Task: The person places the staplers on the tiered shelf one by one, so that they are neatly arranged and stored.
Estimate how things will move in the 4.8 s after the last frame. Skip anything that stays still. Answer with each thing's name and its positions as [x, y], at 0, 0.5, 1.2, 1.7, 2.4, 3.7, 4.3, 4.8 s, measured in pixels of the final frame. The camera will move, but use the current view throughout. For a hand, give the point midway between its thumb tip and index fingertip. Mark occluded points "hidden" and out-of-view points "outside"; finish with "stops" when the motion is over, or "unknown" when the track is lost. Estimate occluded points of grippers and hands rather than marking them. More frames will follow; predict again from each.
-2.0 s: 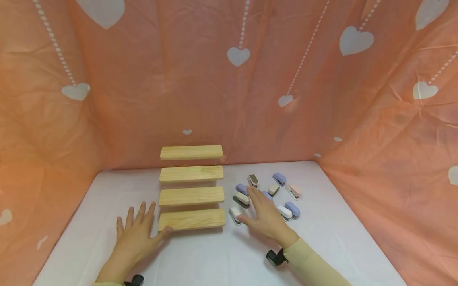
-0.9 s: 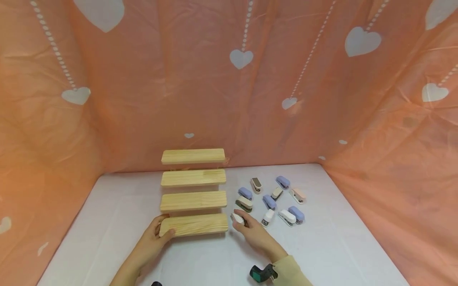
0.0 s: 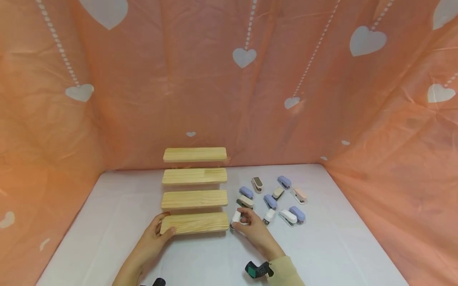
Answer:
white mini stapler: [235, 219] [236, 219] [238, 219] [242, 199] [211, 166] [173, 151] stops
right hand: [232, 217] [231, 218] [233, 217] [237, 198] [206, 165] [166, 149] [202, 158] [240, 167]

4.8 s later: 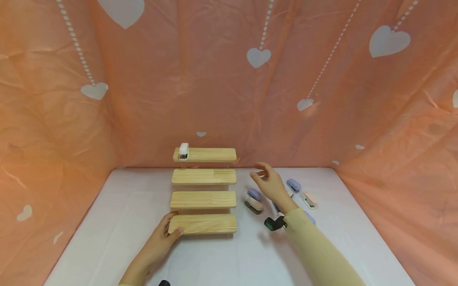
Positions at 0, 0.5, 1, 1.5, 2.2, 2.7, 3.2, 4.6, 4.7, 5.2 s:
pink mini stapler: [266, 185] [266, 185] [264, 185] [263, 185] [264, 168] [248, 150] [214, 147] [202, 149] stops
right hand: [250, 169] [255, 179] [260, 186] [260, 187] [256, 170] [240, 148] [208, 145] [196, 149] [195, 149] [204, 148]

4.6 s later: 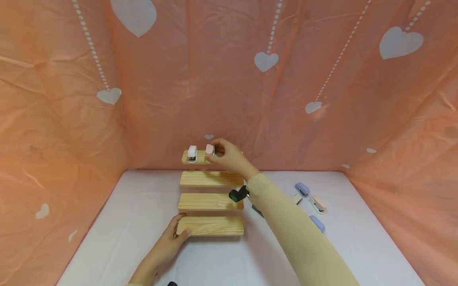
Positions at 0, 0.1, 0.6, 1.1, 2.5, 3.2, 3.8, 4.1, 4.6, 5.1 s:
beige and olive mini stapler: [258, 211] [258, 211] [258, 211] [258, 211] [261, 209] [260, 209] [263, 183] [256, 153] [232, 151] [233, 151]
right hand: [204, 151] [204, 151] [212, 150] [254, 168] [254, 208] [254, 209] [255, 183] [248, 154] [226, 151] [226, 151]

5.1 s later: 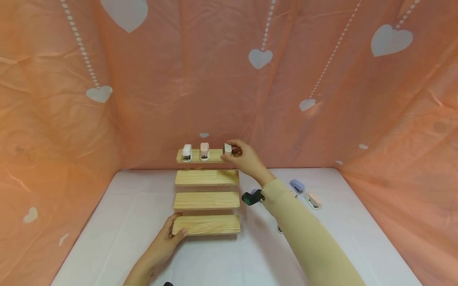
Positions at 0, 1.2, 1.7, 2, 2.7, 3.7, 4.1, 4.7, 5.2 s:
purple mini stapler: [258, 195] [258, 195] [259, 193] [258, 194] [257, 195] [257, 189] [256, 183] [226, 180] [193, 175]
right hand: [221, 149] [247, 180] [250, 187] [250, 191] [251, 194] [252, 188] [250, 183] [223, 180] [189, 177]

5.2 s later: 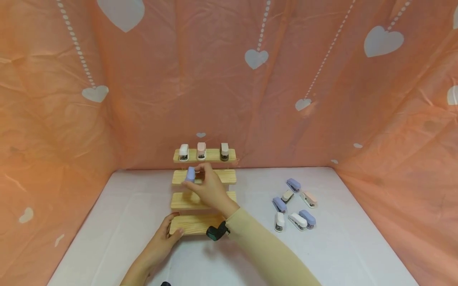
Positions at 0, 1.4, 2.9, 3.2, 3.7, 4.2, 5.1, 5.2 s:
right hand: [186, 177] [181, 180] [244, 202] [261, 210] [272, 216] [270, 219] stops

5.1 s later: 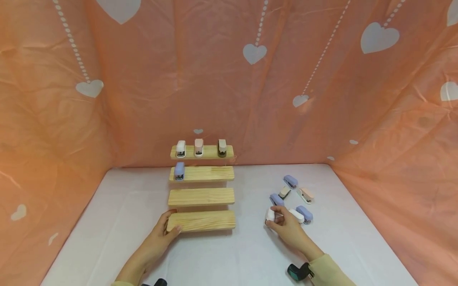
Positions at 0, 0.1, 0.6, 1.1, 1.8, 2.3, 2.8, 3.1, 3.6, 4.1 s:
white mini stapler: [270, 217] [269, 217] [267, 214] [256, 200] [227, 176] [209, 170] [206, 170] stops
right hand: [266, 217] [265, 216] [262, 212] [252, 198] [223, 175] [205, 171] [201, 171] stops

